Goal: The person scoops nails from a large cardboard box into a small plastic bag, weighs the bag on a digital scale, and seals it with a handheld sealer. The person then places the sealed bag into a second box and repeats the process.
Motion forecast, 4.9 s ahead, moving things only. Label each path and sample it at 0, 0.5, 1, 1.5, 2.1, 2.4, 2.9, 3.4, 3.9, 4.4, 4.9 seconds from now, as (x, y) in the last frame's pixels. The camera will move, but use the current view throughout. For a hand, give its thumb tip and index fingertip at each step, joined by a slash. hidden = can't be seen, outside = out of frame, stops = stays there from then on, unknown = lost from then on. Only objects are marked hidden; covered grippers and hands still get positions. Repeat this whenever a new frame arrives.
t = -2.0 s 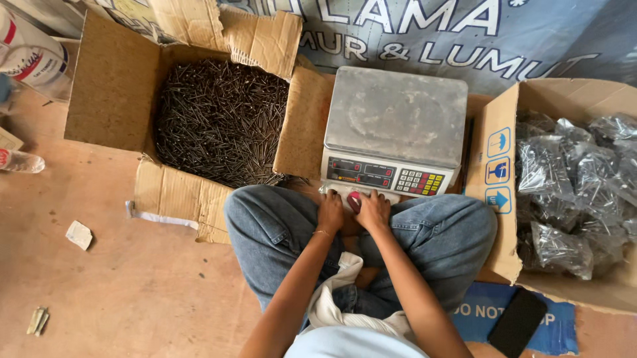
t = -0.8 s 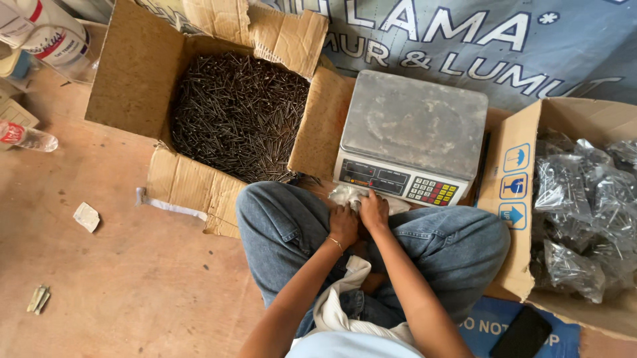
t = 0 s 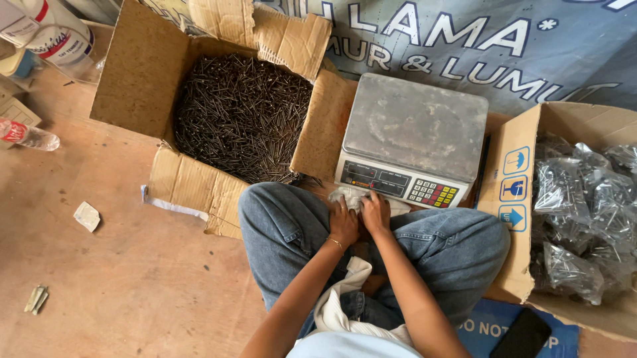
small clear plastic bag: (349, 199) (353, 195) (354, 195) (353, 196) (390, 181) (380, 191) (398, 185) (352, 175) (292, 154) (241, 114) (232, 125)
left hand: (355, 220)/(351, 214) (344, 206)/(339, 188) (352, 208)/(343, 189) (349, 207)/(348, 194) (372, 185)/(367, 190) (374, 172)/(375, 190) (385, 185)/(381, 177) (350, 189)/(319, 166) (266, 154)/(276, 154) (214, 120)/(223, 123) (224, 133)/(218, 129)
right hand: (359, 204)/(362, 199) (356, 207)/(359, 200) (363, 203)/(362, 202) (357, 198)/(357, 198) (402, 181)/(414, 181) (372, 205)/(384, 199) (384, 194)/(409, 181) (354, 188)/(361, 179) (296, 158)/(296, 156) (227, 142)/(224, 128) (233, 132)/(238, 122)

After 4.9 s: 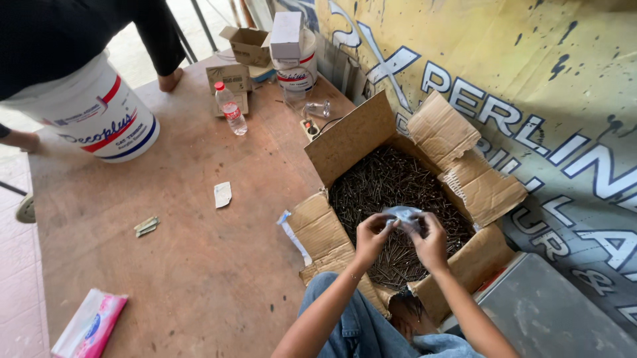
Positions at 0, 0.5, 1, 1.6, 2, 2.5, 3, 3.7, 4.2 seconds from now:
small clear plastic bag: (403, 217) (398, 226) (391, 235) (403, 240) (402, 237) (405, 236) (385, 231) (370, 225) (371, 228)
left hand: (399, 221)/(395, 215) (382, 222)/(385, 227) (375, 226)/(377, 226) (401, 247)/(388, 223) (392, 247)/(402, 252) (394, 245)/(400, 231) (377, 240)/(380, 228) (365, 237)/(365, 218) (365, 242)/(369, 224)
right hand: (402, 224)/(411, 219) (410, 224)/(409, 222) (396, 239)/(394, 239) (416, 230)/(411, 229) (415, 244)/(428, 232) (419, 246)/(409, 241) (410, 239)/(409, 230) (377, 231)/(383, 202) (377, 232)/(376, 215)

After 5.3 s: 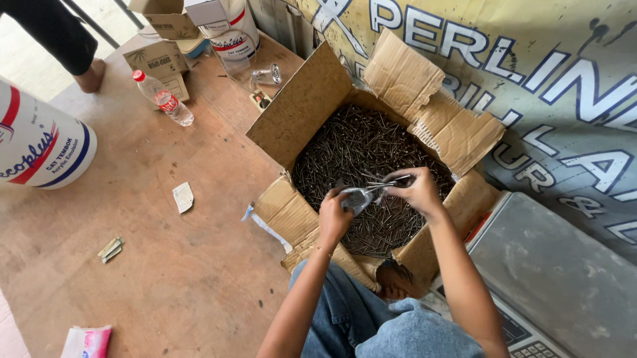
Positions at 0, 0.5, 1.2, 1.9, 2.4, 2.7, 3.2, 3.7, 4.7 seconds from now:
small clear plastic bag: (356, 201) (363, 201) (345, 195) (350, 202) stops
handful of dark nails: (384, 182) (374, 196) hidden hidden hidden hidden hidden hidden hidden
handful of dark nails: hidden hidden hidden hidden (374, 196) (354, 197) (354, 196) hidden hidden
left hand: (349, 211)/(351, 198) (362, 210)/(357, 193) (341, 202)/(338, 183) (343, 207)/(345, 190) (350, 210)/(349, 190) (350, 214)/(347, 195) (346, 211)/(345, 190) stops
right hand: (385, 194)/(385, 180) (373, 200)/(369, 192) (360, 217)/(365, 198) (365, 213)/(371, 197) (376, 203)/(379, 195) (356, 205)/(356, 197) (348, 207)/(348, 188) (360, 198)/(364, 199) (364, 217)/(360, 209)

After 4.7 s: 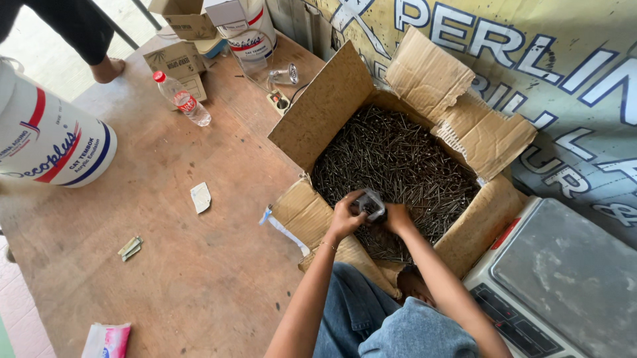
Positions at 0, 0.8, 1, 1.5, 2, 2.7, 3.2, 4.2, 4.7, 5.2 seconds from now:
left hand: (364, 213)/(364, 191) (364, 213)/(364, 195) (365, 214)/(365, 194) (365, 214)/(365, 193) (361, 210)/(366, 197) (362, 214)/(367, 199) (360, 211)/(365, 193) (364, 216)/(368, 198) (366, 215)/(371, 205) (365, 217)/(372, 204)
right hand: (382, 219)/(378, 212) (379, 204)/(375, 197) (370, 211)/(366, 202) (365, 204)/(362, 193) (383, 200)/(380, 181) (371, 214)/(384, 186) (383, 215)/(379, 206) (379, 212)/(373, 206) (384, 207)/(383, 184) (392, 204)/(381, 193)

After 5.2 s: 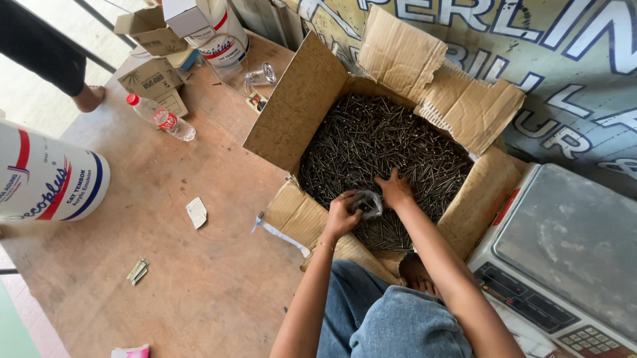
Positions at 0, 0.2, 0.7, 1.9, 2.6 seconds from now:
right hand: (388, 193)/(375, 183) (387, 201)/(374, 188) (387, 219)/(372, 190) (370, 206)/(363, 199) (359, 192)/(345, 168)

